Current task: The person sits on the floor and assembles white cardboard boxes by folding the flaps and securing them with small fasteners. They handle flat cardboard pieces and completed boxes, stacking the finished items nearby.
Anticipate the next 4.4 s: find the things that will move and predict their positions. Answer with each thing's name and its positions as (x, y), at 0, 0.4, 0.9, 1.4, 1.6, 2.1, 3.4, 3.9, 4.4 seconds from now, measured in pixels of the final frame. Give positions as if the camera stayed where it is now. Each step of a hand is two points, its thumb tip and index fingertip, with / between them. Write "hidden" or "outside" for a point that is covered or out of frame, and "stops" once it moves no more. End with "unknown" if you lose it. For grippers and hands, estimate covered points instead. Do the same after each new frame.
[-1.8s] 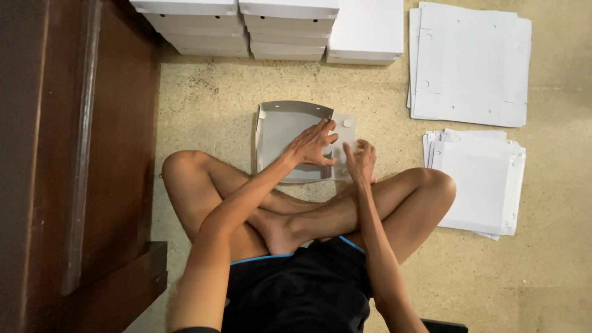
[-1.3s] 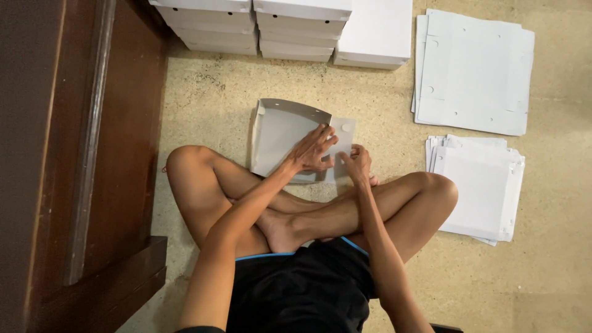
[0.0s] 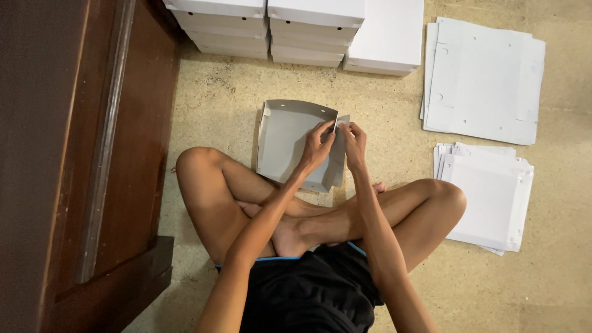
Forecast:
left hand: (332, 132)/(335, 121) (333, 135)/(337, 122) (334, 138)/(337, 118) (338, 144)/(333, 125) (334, 180)/(329, 163) (327, 166)/(326, 163) (331, 168)/(326, 165) (328, 179)/(325, 170) (328, 186)/(329, 173)
right hand: (341, 124)/(341, 131) (341, 125)/(341, 132) (346, 126)/(345, 125) (342, 134)/(342, 127) (341, 166)/(342, 161) (338, 177)/(341, 166) (328, 176)/(331, 171) stops

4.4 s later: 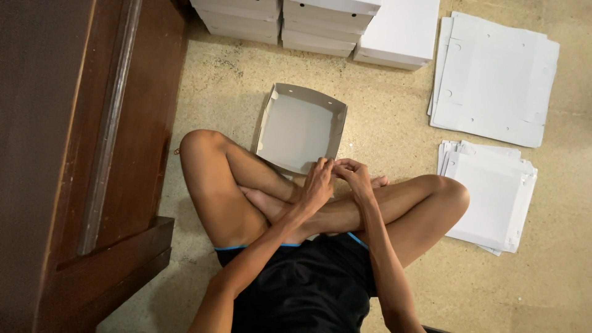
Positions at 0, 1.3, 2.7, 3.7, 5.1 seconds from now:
deep white cardboard box base: (302, 130) (317, 127) (243, 66) stops
shallow white cardboard lid: (487, 200) (487, 200) (487, 200) (501, 197) (488, 195)
left hand: (332, 177)/(333, 163) (277, 152)/(277, 150) (197, 95)/(184, 81) (489, 176)/(500, 147) (454, 213)/(480, 194)
right hand: (330, 167)/(333, 163) (323, 176)/(332, 165) (277, 101)/(282, 92) (500, 228)/(525, 236) (505, 223)/(531, 235)

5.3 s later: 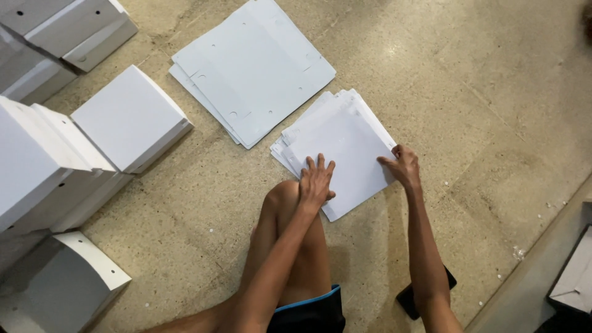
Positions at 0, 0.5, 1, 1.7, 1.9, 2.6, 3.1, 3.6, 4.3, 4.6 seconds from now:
shallow white cardboard lid: (339, 157) (331, 147) (176, 222) (181, 238) (180, 235) (177, 232) stops
left hand: (332, 194)/(331, 163) (308, 166)/(298, 154) (145, 263)/(150, 253) (166, 288)/(153, 276) (170, 280)/(159, 269) (165, 288)/(155, 274) (176, 285)/(161, 272) (175, 286)/(158, 275) (174, 284)/(162, 275) (177, 285)/(164, 275)
right hand: (377, 161)/(392, 155) (363, 156)/(366, 144) (169, 330)/(149, 291) (205, 270)/(196, 253) (182, 303)/(175, 286) (176, 283)/(181, 281) (177, 276)/(182, 277) (177, 278)/(180, 278) (178, 282)/(179, 277) (182, 282)/(182, 277)

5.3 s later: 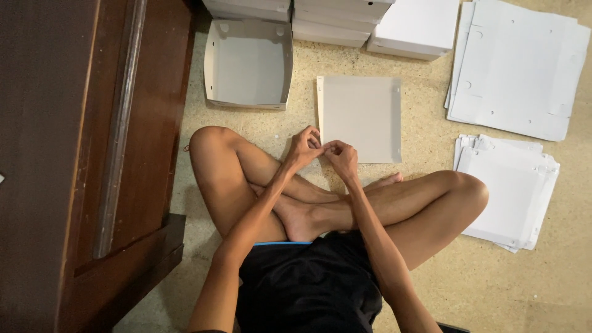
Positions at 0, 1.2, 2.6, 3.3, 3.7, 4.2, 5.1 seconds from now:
shallow white cardboard lid: (360, 119) (347, 128) (354, 143) stops
left hand: (327, 147)/(319, 137) (306, 119)/(301, 105) (305, 120)/(308, 122) (308, 121)/(308, 121) (307, 119)/(307, 122) (306, 115)/(305, 122) (309, 118)/(306, 111)
right hand: (324, 153)/(322, 149) (320, 161)/(319, 158) (307, 120)/(312, 116) (311, 119)/(313, 116) (312, 120)/(312, 117) (310, 117)/(309, 117) (310, 115)/(310, 115)

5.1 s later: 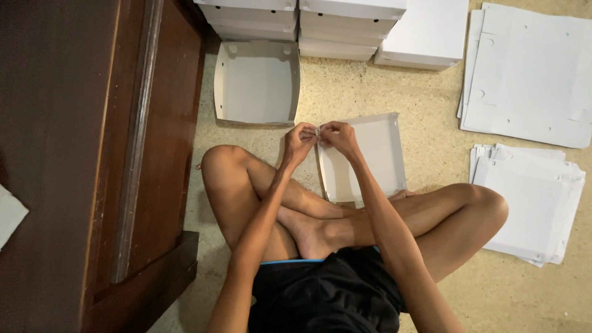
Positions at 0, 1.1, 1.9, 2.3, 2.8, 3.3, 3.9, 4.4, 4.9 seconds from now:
left hand: (318, 136)/(315, 129) (319, 132)/(317, 126) (320, 131)/(315, 128) (322, 134)/(318, 129) (319, 137)/(321, 128) (313, 130)/(314, 123) (395, 122)/(398, 119) (391, 113)/(392, 116) (392, 123)/(393, 120)
right hand: (319, 133)/(319, 132) (323, 133)/(324, 131) (322, 130)/(321, 131) (326, 132)/(324, 137) (326, 132)/(329, 135) (381, 145)/(393, 136) (389, 147)/(393, 131) (393, 144)/(392, 130) (398, 131)/(394, 128)

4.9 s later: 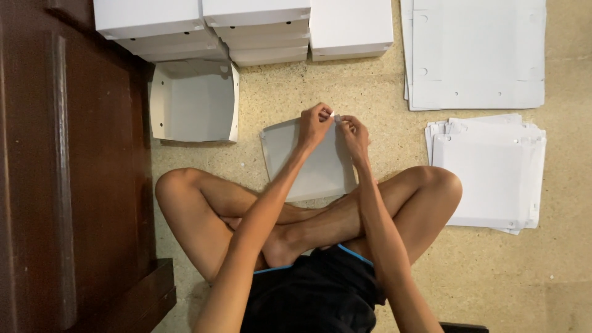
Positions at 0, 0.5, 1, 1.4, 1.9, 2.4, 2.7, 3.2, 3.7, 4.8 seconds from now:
shallow white cardboard lid: (308, 157) (306, 157) (305, 156) (306, 157) (306, 155) (306, 156) (305, 156) (305, 157) (305, 159) (287, 145)
left hand: (331, 117)/(332, 113) (334, 120)/(332, 118) (333, 120)/(331, 115) (333, 120)/(333, 117) (335, 118)/(335, 116) (332, 123)/(333, 118) (332, 122)/(332, 117) (335, 130)/(334, 120) (333, 130)/(333, 119) (325, 172)/(325, 171)
right hand: (343, 123)/(339, 120) (333, 116)/(333, 118) (333, 115)/(332, 118) (335, 114)/(332, 118) (335, 115)/(332, 117) (333, 118)/(333, 119) (336, 118)/(335, 119) (335, 121)/(334, 119) (335, 125)/(334, 117) (332, 166)/(331, 172)

